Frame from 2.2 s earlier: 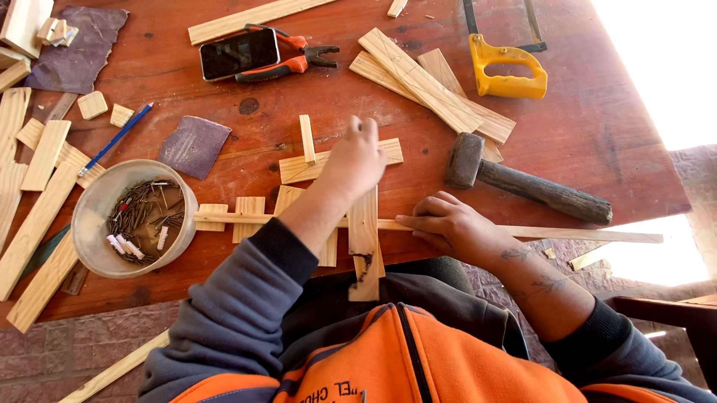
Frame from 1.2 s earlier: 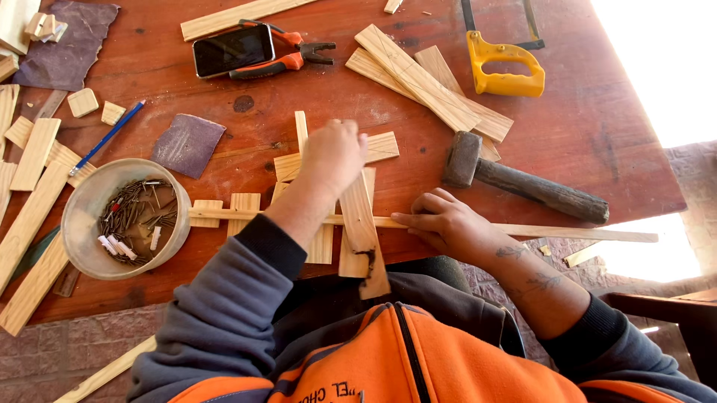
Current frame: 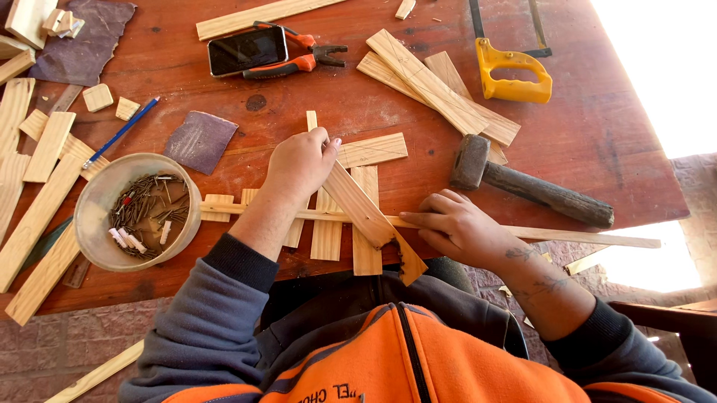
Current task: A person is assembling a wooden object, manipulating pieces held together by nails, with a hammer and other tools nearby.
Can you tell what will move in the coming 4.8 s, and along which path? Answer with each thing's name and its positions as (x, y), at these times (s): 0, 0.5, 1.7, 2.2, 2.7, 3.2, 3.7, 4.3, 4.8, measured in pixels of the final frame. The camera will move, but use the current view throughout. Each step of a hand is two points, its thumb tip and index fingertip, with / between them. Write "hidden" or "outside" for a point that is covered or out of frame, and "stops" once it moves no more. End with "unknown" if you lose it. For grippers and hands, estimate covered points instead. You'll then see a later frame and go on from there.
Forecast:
wooden plank with dark knot hole: (362, 210) (361, 216) (355, 219) (327, 205) (351, 189) (334, 191) (316, 104) (307, 87) (307, 87)
long wooden stick with five nailed slats: (366, 219) (359, 220) (360, 221) (359, 219) (361, 220) (358, 219) (363, 218) (398, 209) (386, 179)
left hand: (336, 144)/(323, 154) (311, 226)/(315, 205) (322, 221)/(322, 210) (325, 220)/(318, 211) (323, 221)/(316, 210) (334, 194)/(354, 180) (300, 114)/(317, 95) (194, 158)/(214, 144) (285, 198)/(298, 185)
right hand: (417, 231)/(402, 218) (314, 188)/(319, 135) (311, 182)/(309, 152) (298, 178)/(310, 124) (307, 124)/(332, 99) (362, 113)/(359, 100) (417, 233)/(412, 217) (449, 218)/(433, 207) (440, 208)/(430, 215)

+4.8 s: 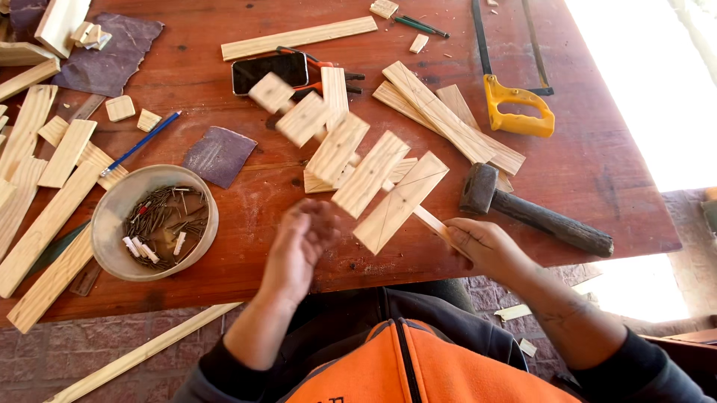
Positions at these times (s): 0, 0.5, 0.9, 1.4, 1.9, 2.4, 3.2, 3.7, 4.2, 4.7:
long wooden stick with five nailed slats: (401, 201) (415, 201) (427, 194) (432, 190) (432, 196) (428, 200) (437, 230) (435, 230) (437, 230) (444, 225)
left hand: (305, 215)/(315, 203) (372, 216)/(379, 199) (375, 201)/(355, 187) (367, 171)/(377, 167) (363, 166)/(368, 152) (347, 162)/(357, 153) (317, 150)/(328, 174) (313, 156)/(319, 185) (316, 154)/(320, 184) (361, 197)/(363, 222)
right hand: (450, 232)/(439, 237) (437, 252)/(433, 236) (446, 247)/(443, 233) (452, 246)/(448, 233) (458, 249)/(453, 233) (455, 250)/(449, 236) (469, 270)/(461, 258) stops

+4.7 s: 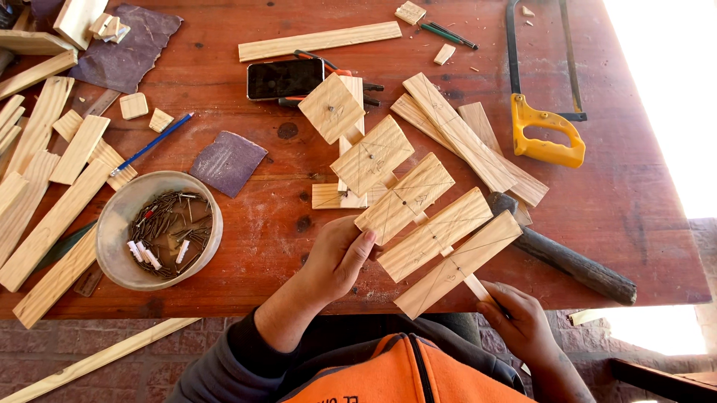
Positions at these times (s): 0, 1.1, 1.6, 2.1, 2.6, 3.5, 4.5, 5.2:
long wooden stick with five nailed slats: (458, 265) (439, 257) (437, 256) (437, 255) (432, 259) (431, 261) (432, 255) (436, 247)
left hand: (371, 232)/(372, 254) (369, 242)/(371, 261) (366, 241)/(369, 259) (367, 242)/(370, 258) (342, 215)/(355, 202) (340, 208)/(355, 208) (339, 207)/(357, 222) (391, 269)/(368, 283)
right hand: (480, 305)/(474, 287) (461, 303)/(460, 286) (459, 303)/(456, 287) (458, 303)/(457, 286) (457, 304)/(453, 287) (457, 305)/(455, 286) (458, 303)/(459, 280) (459, 298)/(460, 277)

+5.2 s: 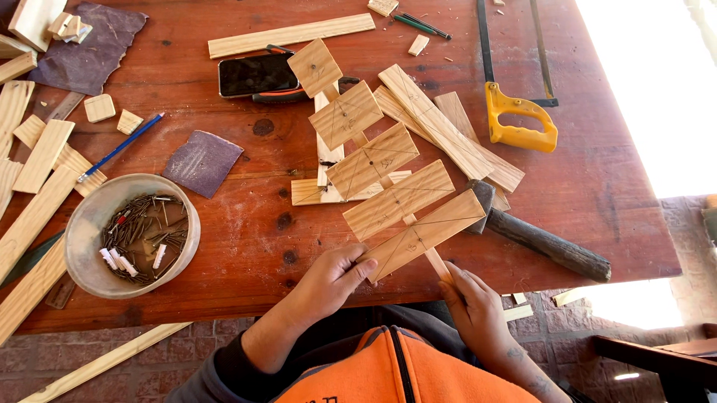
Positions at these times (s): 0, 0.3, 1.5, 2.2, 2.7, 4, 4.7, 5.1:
long wooden stick with five nailed slats: (419, 237) (419, 238) (413, 239) (387, 61) outside (447, 214) (447, 235) (445, 246)
dark heavy hammer: (534, 237) (534, 237) (534, 237) (534, 237) (534, 237) (630, 241) (633, 201) (633, 201)
left hand: (374, 261)/(352, 276) (369, 259)/(356, 276) (370, 268)/(351, 280) (415, 238)/(422, 225) (348, 192)/(352, 175) (301, 286)/(313, 255) (301, 280)/(315, 256) (289, 280)/(304, 260)
right hand: (443, 286)/(443, 265) (441, 287)/(442, 266) (440, 287)/(439, 268) (413, 152)/(402, 137) (380, 78)/(395, 79) (605, 242)/(630, 224) outside (477, 294)/(470, 276)

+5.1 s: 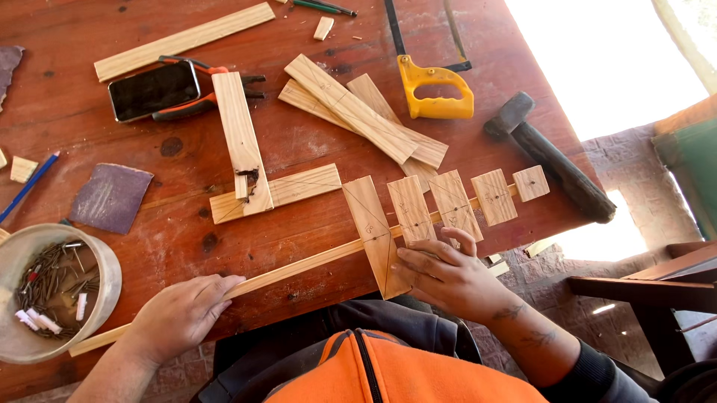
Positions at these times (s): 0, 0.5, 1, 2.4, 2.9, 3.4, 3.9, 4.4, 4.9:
long wooden stick with five nailed slats: (375, 237) (376, 241) (368, 246) (362, 244) (362, 244) (363, 243) (359, 249) (363, 243) (365, 246)
right hand: (407, 282)/(395, 266) (398, 289)/(389, 274) (390, 298)/(386, 285) (407, 271)/(415, 242) (401, 274)/(412, 243) (403, 272)/(412, 244) (429, 265)/(449, 243) (438, 256)/(462, 234) (394, 291)/(391, 276)

